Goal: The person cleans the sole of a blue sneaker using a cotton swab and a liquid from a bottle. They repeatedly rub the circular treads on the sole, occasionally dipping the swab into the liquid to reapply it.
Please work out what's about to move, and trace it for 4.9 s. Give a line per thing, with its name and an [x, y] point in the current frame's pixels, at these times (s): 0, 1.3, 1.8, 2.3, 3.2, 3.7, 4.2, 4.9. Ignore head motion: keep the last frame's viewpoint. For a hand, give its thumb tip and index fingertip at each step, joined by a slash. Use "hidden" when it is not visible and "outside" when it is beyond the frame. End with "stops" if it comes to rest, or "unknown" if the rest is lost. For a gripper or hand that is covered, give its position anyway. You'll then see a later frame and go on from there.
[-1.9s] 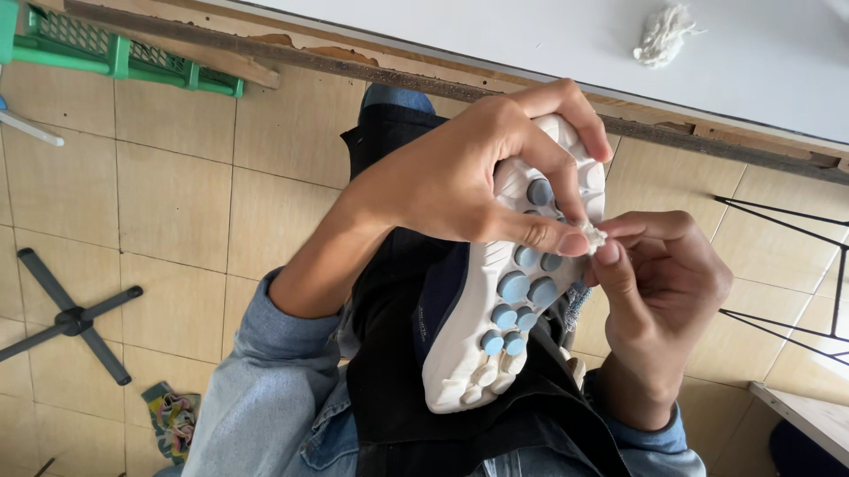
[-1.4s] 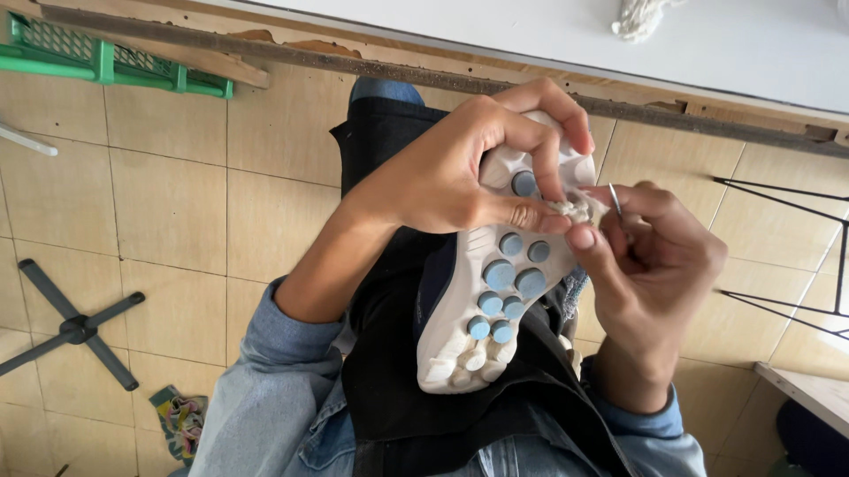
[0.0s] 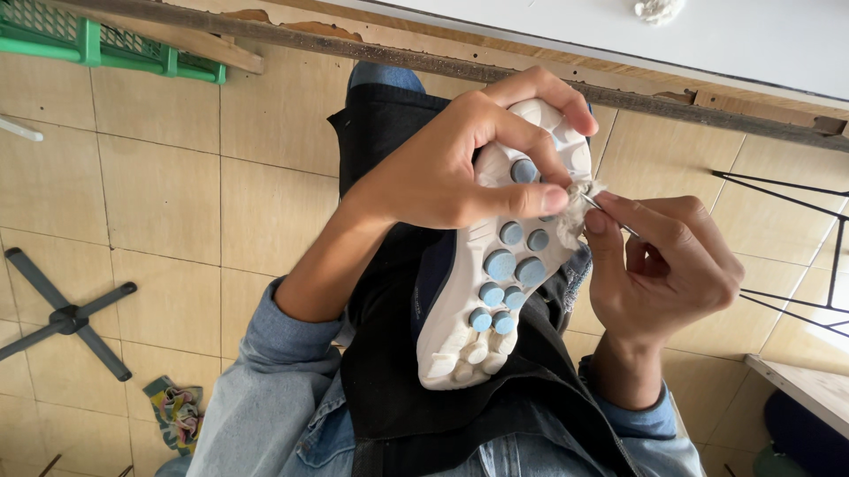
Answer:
navy sneaker with white and blue sole: [497, 249] [488, 246] [478, 243] [488, 242] [491, 258] [483, 256] [481, 266] [481, 296]
small soiled cotton wad: [580, 205] [568, 203] [563, 250] [491, 316] [526, 329] [488, 314] [485, 318] [580, 259]
left hand: [565, 205]/[567, 209] [562, 217]/[559, 205] [520, 164]/[534, 132] [495, 171]/[541, 127] [498, 189]/[547, 145] [479, 177]/[529, 145] [477, 180]/[528, 151] [564, 304]/[591, 239]
right hand: [596, 211]/[610, 208] [580, 206]/[585, 221] [596, 246]/[583, 264] [540, 317]/[502, 324] [557, 343]/[539, 340] [507, 324]/[497, 321] [511, 334]/[499, 327] [580, 267]/[589, 255]

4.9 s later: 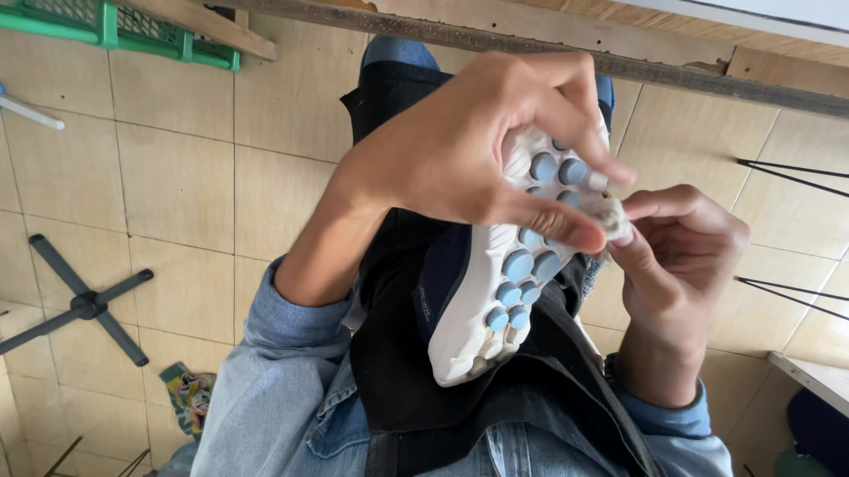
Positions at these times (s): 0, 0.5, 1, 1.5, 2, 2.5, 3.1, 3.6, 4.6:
navy sneaker with white and blue sole: [507, 252] [509, 249] [512, 245] [514, 237] [511, 235] [514, 233] [513, 230] [518, 228] [515, 221]
small soiled cotton wad: [612, 219] [581, 229] [599, 204] [602, 181] [595, 188] [588, 202] [585, 191] [590, 186] [525, 292]
thin metal pick: hidden hidden [655, 219] [614, 222] [601, 204] hidden hidden hidden hidden
left hand: [599, 253]/[627, 190] [588, 246]/[576, 228] [591, 233]/[590, 201] [588, 213]/[589, 198] [576, 210]/[577, 203] [578, 225]/[570, 214] [583, 225]/[568, 208] [589, 207]/[581, 192] [520, 157]/[585, 123]
right hand: [609, 233]/[618, 222] [586, 241]/[592, 228] [603, 222]/[623, 214] [585, 223]/[613, 214] [610, 199]/[619, 211] [606, 211]/[608, 218] [573, 212]/[590, 217] [584, 203]/[608, 203] [535, 314]/[521, 304]

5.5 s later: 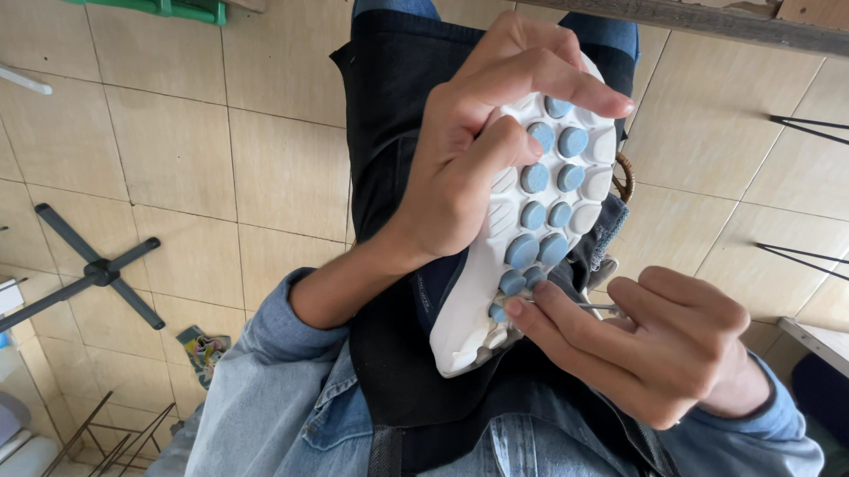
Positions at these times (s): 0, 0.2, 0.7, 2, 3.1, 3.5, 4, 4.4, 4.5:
navy sneaker with white and blue sole: [520, 223] [509, 221] [509, 219] [512, 221] hidden hidden outside stops
small soiled cotton wad: [525, 295] [529, 289] [523, 289] [529, 293] [729, 141] [744, 56] [694, 28] outside outside
thin metal pick: [592, 306] [593, 311] [588, 317] [587, 321] hidden hidden hidden outside outside
left hand: [531, 147]/[613, 122] [518, 149]/[592, 124] [512, 137]/[589, 112] [525, 150]/[581, 143] unknown
right hand: [532, 309]/[518, 309] [527, 307]/[521, 303] [519, 307]/[517, 298] [553, 304]/[526, 303] [819, 149]/[796, 133] [848, 59]/[795, 79] [822, 13]/[774, 62] outside outside

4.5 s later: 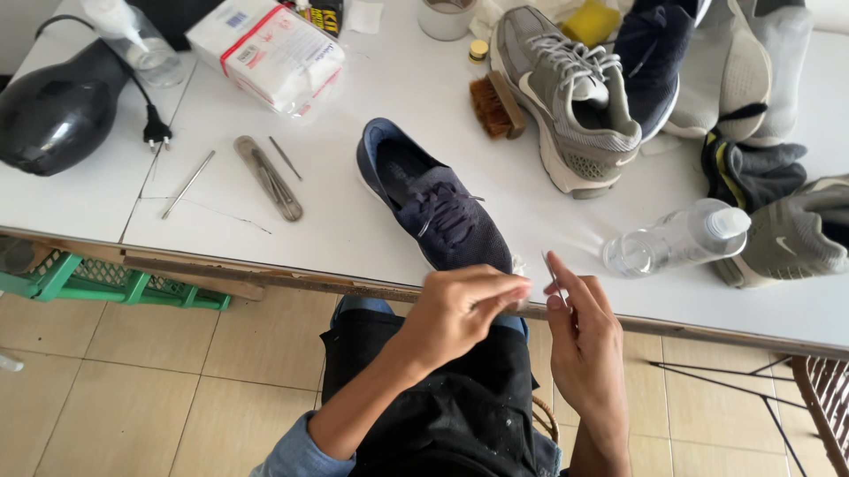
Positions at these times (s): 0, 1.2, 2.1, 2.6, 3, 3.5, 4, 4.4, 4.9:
small soiled cotton wad: [521, 285] [527, 215] stops
thin metal pick: [556, 281] [530, 211] stops
clear plastic bottle with white cap: [674, 240] [674, 240] [647, 252] [643, 242] [671, 212] stops
white cotton pad: [659, 143] [659, 143] [675, 143] [658, 206] [659, 284] [614, 315] [549, 337] [538, 321] [533, 309]
left hand: [522, 306]/[534, 287] [575, 332]/[588, 322] [633, 285]/[637, 230] [625, 269]/[624, 216] [667, 269]/[654, 235] [602, 340]/[592, 324] [546, 350]/[543, 327] [536, 324]/[539, 308] [531, 310]/[537, 300]
right hand: [556, 305]/[551, 263] [578, 285]/[573, 258] [654, 194]/[672, 153] [653, 231]/[649, 225] [661, 299]/[651, 294] [595, 338]/[605, 321] [551, 341]/[558, 332] [569, 325]/[553, 322] [534, 314]/[543, 307]

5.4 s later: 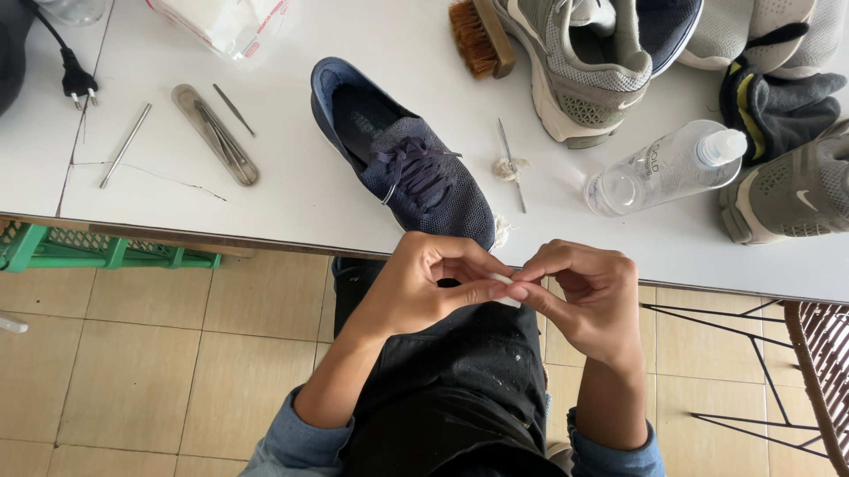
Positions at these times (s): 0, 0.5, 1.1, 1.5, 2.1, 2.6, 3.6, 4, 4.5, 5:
thin metal pick: [512, 166] [507, 162] [645, 175] [814, 191] [802, 207] [799, 176] hidden hidden [714, 215] [714, 215]
clear plastic bottle with white cap: [666, 168] [666, 168] [666, 168] [666, 168] [692, 163] [686, 165] [663, 169] [703, 150] [694, 145] [670, 242]
white cotton pad: [505, 290] [513, 273] [608, 270] [730, 225] [718, 215] [718, 217] [631, 216] [630, 212] [607, 210] [576, 228]
left hand: [511, 303]/[512, 282] [512, 281]/[517, 262] [606, 282]/[606, 274] [722, 235]/[725, 231] [708, 217]/[722, 217] [710, 216]/[715, 220] [632, 229]/[634, 198] [634, 225]/[631, 216] [603, 231]/[602, 205] [583, 249]/[581, 227]
right hand: [507, 296]/[515, 290] [528, 192]/[540, 204] [758, 250]/[722, 219] [823, 191]/[809, 192] [805, 218]/[781, 219] [808, 193]/[783, 199] [672, 214]/[683, 187] [645, 180]/[754, 130] [638, 174]/[740, 108] [626, 235]/[603, 226]

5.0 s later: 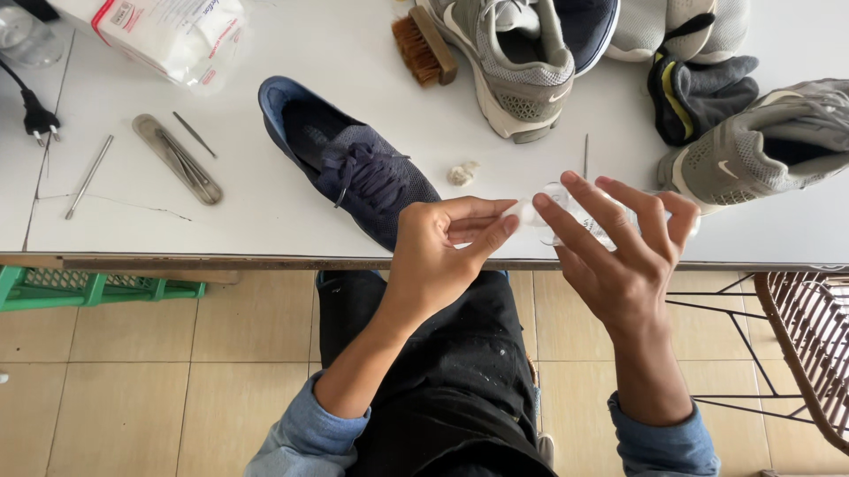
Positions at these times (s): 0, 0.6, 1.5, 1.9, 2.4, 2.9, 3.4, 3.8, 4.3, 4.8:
thin metal pick: [586, 162] [586, 162] [586, 162] [586, 162] [586, 162] [586, 162] [586, 162] [586, 162] [648, 231] [484, 270]
clear plastic bottle with white cap: [604, 219] [614, 239] [626, 232] [636, 235] [590, 250] [626, 188] [595, 165] stops
white cotton pad: [515, 213] [510, 229] [511, 236] [524, 230] [540, 250] [547, 260] [537, 275] [535, 283] [509, 277] [494, 271]
left hand: [520, 231]/[521, 213] [509, 244]/[519, 226] [513, 243]/[525, 237] [531, 249]/[533, 227] [548, 269]/[548, 255] [556, 276]/[551, 264] [544, 293]/[549, 274] [546, 300]/[546, 279] [508, 290]/[509, 273] [490, 289]/[496, 269]
right hand: [562, 216]/[539, 209] [567, 243]/[527, 225] [552, 249]/[521, 231] [572, 239]/[534, 233] [561, 262]/[604, 228] [590, 203]/[690, 172] [557, 210]/[682, 137] [608, 182]/[623, 193] [686, 250]/[704, 242] [520, 281]/[514, 291]

